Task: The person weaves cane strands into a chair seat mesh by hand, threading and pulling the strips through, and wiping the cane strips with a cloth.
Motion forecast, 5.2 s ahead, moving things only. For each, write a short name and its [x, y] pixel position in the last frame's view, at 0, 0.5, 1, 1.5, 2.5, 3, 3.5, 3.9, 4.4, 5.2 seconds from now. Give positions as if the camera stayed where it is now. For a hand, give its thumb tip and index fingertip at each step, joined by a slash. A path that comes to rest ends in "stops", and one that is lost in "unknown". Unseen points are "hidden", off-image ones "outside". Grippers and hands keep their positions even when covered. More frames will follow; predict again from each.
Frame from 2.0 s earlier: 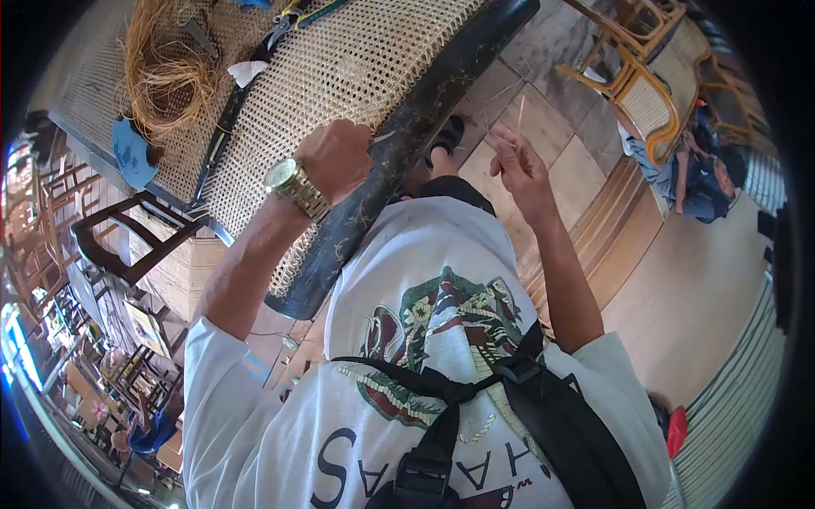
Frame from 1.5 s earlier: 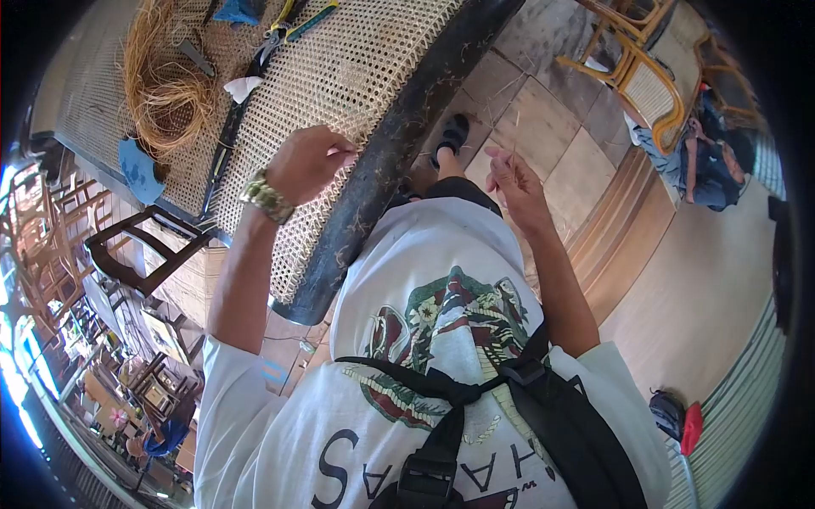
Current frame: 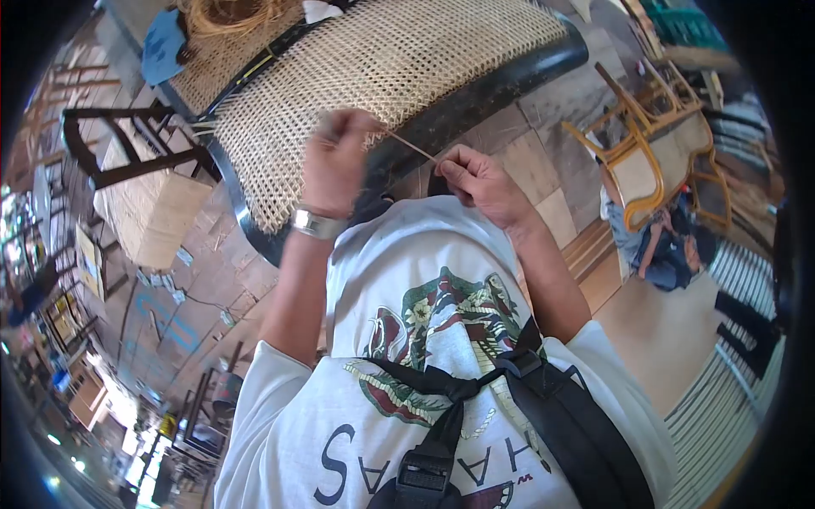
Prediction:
small metal weaving tool: hidden hidden hidden hidden [336, 153] [365, 115] [292, 110] [200, 107] [202, 115] [201, 108]
thin cane strand: [410, 145] [339, 165] [378, 203] [299, 137] [388, 162] [429, 93] [362, 117] [320, 106] [336, 108] [382, 124]
left hand: [366, 118]/[371, 120] [224, 173]/[230, 169] [348, 200]/[352, 199] [203, 141]/[202, 145] [376, 159]/[374, 162] [370, 123]/[360, 128] [310, 112]/[308, 120] [220, 109]/[212, 118] [217, 122]/[211, 129] [226, 100]/[223, 104]
right hand: [442, 165]/[436, 177] [538, 186]/[537, 183] [452, 209]/[452, 204] [410, 127]/[420, 127] [398, 165]/[398, 165] [489, 75]/[486, 73] [423, 110]/[422, 111] [443, 85]/[453, 89] [467, 85]/[472, 88] [512, 134]/[519, 129]

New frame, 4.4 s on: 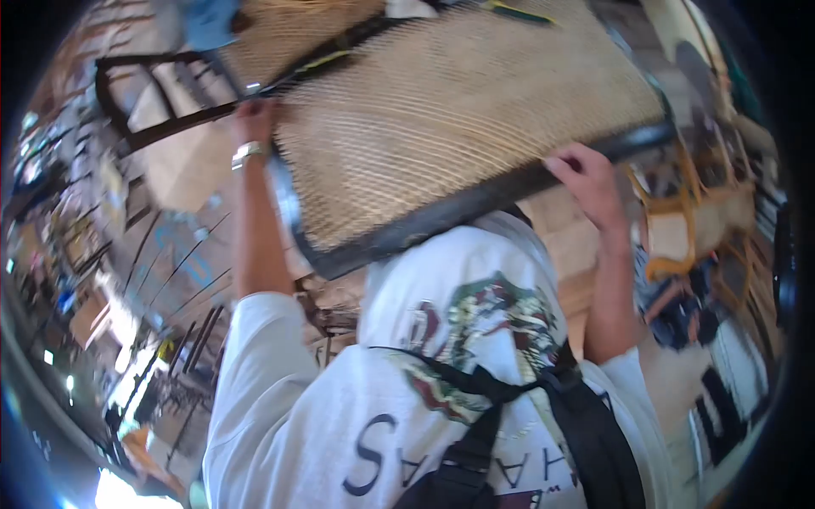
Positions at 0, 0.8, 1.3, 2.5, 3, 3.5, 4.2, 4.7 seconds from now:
small metal weaving tool: [253, 90] [255, 98] [482, 145] [481, 129] [478, 130] [486, 126] [484, 130] [484, 135]
thin cane strand: [407, 130] [449, 151] [508, 181] [517, 152] [512, 151] [515, 151] [510, 153] [508, 150]
left hand: [270, 101]/[263, 105] [285, 93]/[281, 95] [481, 155]/[463, 166] [505, 149]/[484, 138] [507, 152]/[486, 140] [509, 145]/[488, 134] [509, 154]/[487, 140] [505, 152]/[483, 147]
right hand: [550, 160]/[553, 161] [573, 215]/[580, 208] [529, 196]/[523, 183] [537, 151]/[543, 150] [526, 148]/[531, 146] [530, 154]/[537, 152] [525, 156]/[530, 158] [521, 151]/[527, 147]

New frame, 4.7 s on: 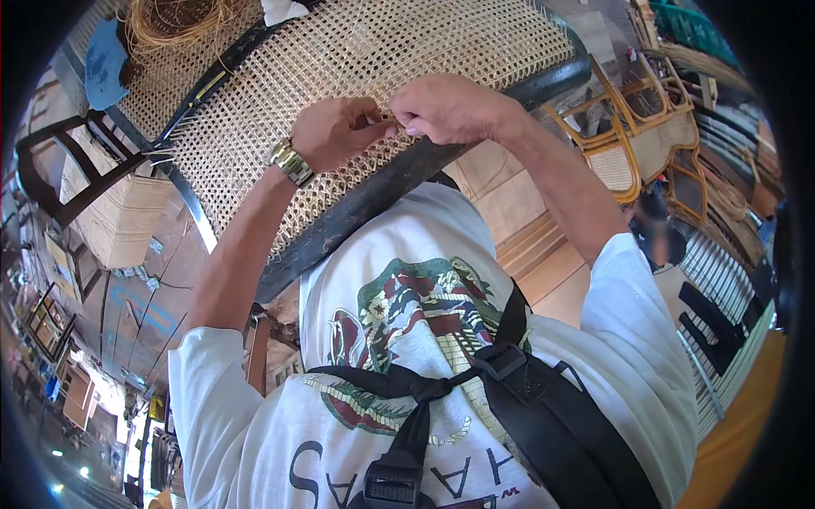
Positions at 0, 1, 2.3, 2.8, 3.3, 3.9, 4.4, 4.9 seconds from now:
small metal weaving tool: [371, 120] [385, 140] hidden hidden [393, 142] [381, 139] [370, 137] hidden
thin cane strand: [400, 127] [421, 127] [410, 135] [407, 139] [402, 141] [389, 139] [391, 132] [403, 126]
left hand: [395, 130]/[374, 131] [379, 136]/[361, 143] [395, 141]/[375, 147] [393, 146]/[376, 150] [393, 145]/[378, 148] [335, 138]/[300, 157] [368, 136]/[347, 138] [388, 130]/[360, 134]
right hand: [414, 125]/[420, 118] [441, 119]/[447, 116] [428, 128]/[433, 121] [424, 132]/[432, 128] [421, 138]/[427, 134] [451, 123]/[457, 118] [408, 125]/[412, 117] [419, 117]/[424, 111]

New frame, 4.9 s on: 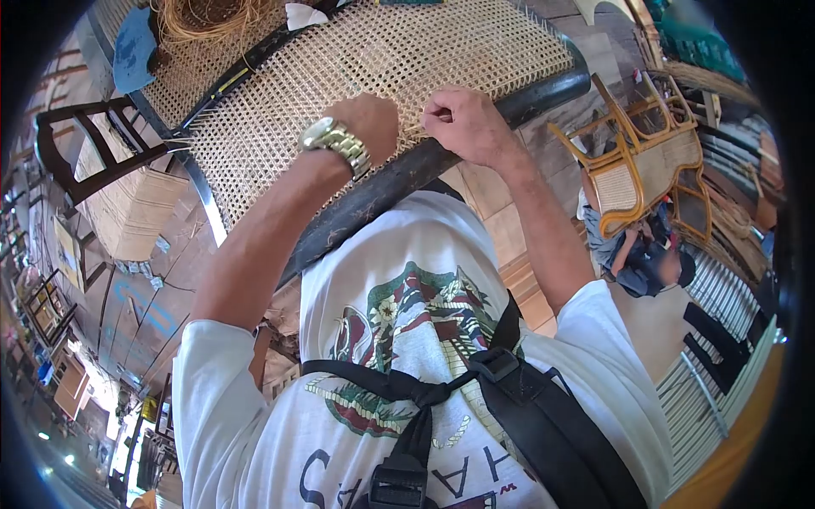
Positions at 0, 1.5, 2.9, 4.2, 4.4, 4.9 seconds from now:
small metal weaving tool: hidden hidden [340, 117] [183, 109] [187, 115] [197, 115]
thin cane strand: [413, 126] [400, 121] [433, 144] [437, 149] [313, 126] [277, 128]
left hand: [398, 130]/[371, 133] [366, 125]/[358, 127] [352, 128]/[341, 118] [202, 93]/[204, 102] [204, 99]/[209, 108] [220, 112]/[210, 119]
right hand: [427, 118]/[432, 113] [418, 113]/[423, 114] [472, 170]/[467, 183] [263, 118]/[276, 108] [335, 123]/[343, 119] [330, 124]/[335, 120]

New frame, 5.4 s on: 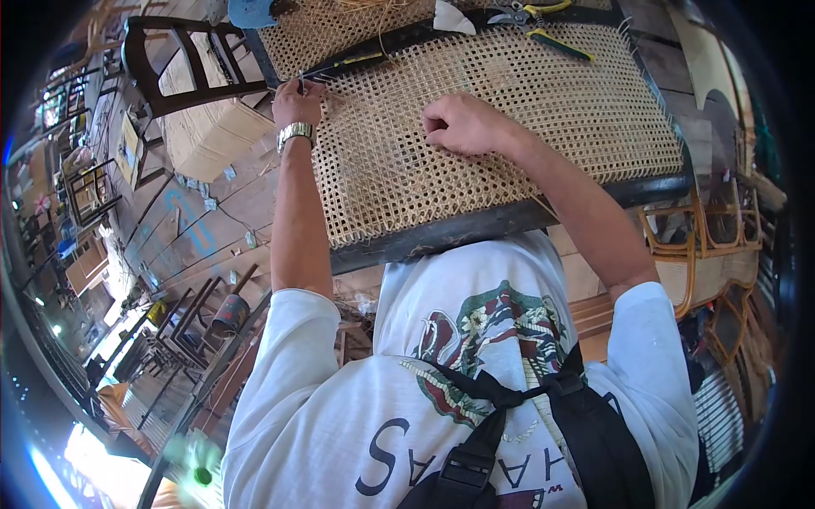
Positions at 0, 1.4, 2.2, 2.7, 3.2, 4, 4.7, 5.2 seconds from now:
small metal weaving tool: [302, 85] [280, 88] [260, 80] [467, 140] [531, 204] [535, 199] [524, 187] [494, 162]
thin cane strand: [379, 116] [362, 115] [338, 102] [534, 195] [545, 199] [566, 193] [565, 193] [552, 179]
left hand: [321, 85]/[309, 88] [296, 89]/[289, 96] [273, 78]/[261, 84] [486, 149]/[492, 133] [530, 202]/[540, 198] [528, 203]/[539, 195] [540, 201]/[534, 188] [522, 187]/[513, 175]
right hand: [434, 137]/[439, 134] [417, 135]/[415, 131] [383, 120]/[388, 113] [556, 204]/[562, 199] [549, 209]/[555, 207] [581, 194]/[585, 180] stops

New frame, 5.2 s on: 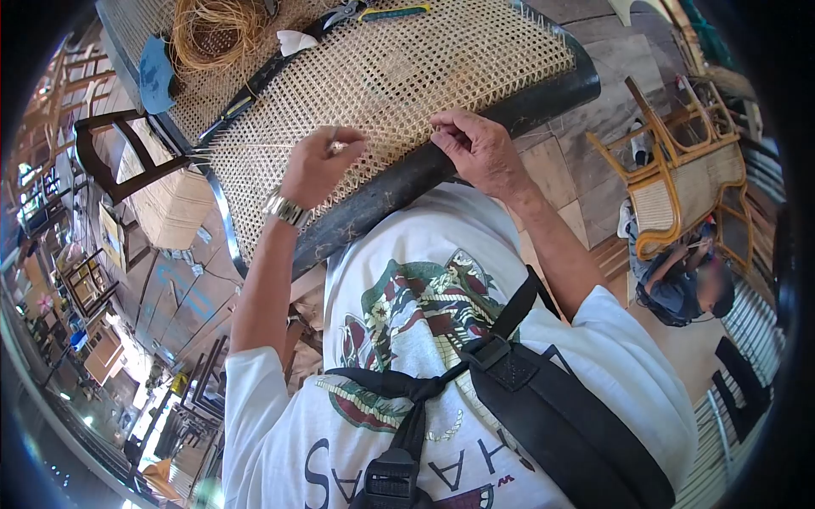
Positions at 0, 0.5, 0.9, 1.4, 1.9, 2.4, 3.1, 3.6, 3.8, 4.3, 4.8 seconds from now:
small metal weaving tool: [336, 146] [306, 147] [305, 141] [262, 146] [220, 154] [369, 176] hidden hidden hidden hidden hidden
thin cane strand: [397, 135] [362, 147] [359, 150] [319, 143] [395, 134] [391, 165] [388, 174] [373, 169] [359, 175] [380, 176] [377, 182]
left hand: [370, 156]/[366, 149] [328, 155]/[310, 152] [329, 148]/[312, 160] [266, 145]/[257, 147] [216, 174]/[223, 163] [367, 217]/[374, 214] [323, 143]/[321, 147] [346, 148]/[329, 157] [302, 153]/[283, 165] [323, 152]/[314, 152] [329, 154]/[320, 168]
right hand: [437, 134]/[436, 123] [398, 151]/[406, 141] [392, 154]/[402, 139] [378, 135]/[392, 122] [559, 68]/[569, 73] [361, 109]/[353, 102] [365, 132]/[360, 126] [352, 145]/[352, 136] [317, 136]/[319, 132] [359, 134]/[367, 130] [357, 136]/[365, 132]

